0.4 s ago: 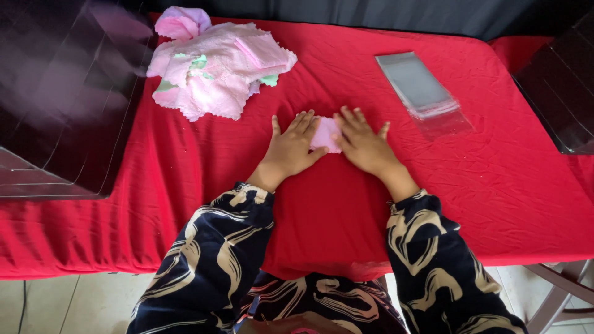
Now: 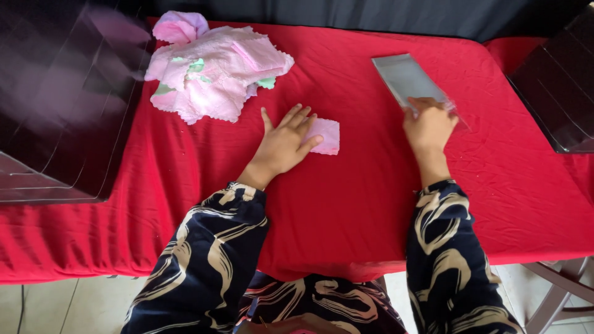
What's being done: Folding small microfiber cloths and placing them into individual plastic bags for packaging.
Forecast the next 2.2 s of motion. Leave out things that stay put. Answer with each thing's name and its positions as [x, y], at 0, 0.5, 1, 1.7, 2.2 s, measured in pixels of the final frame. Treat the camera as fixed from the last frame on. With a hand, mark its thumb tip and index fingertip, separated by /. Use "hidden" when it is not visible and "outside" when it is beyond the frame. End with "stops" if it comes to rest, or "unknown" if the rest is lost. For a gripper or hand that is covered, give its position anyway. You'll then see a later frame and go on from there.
clear plastic bag: [422, 96] [423, 98] [422, 96] [377, 90] [296, 107]
left hand: [320, 139]/[315, 118] [319, 137]/[315, 124] [318, 136]/[314, 127] [316, 131]/[314, 110] [291, 120]/[259, 86]
right hand: [406, 110]/[409, 101] [421, 115]/[422, 115] [421, 109]/[422, 109] [371, 104]/[368, 102] [313, 153]/[313, 145]

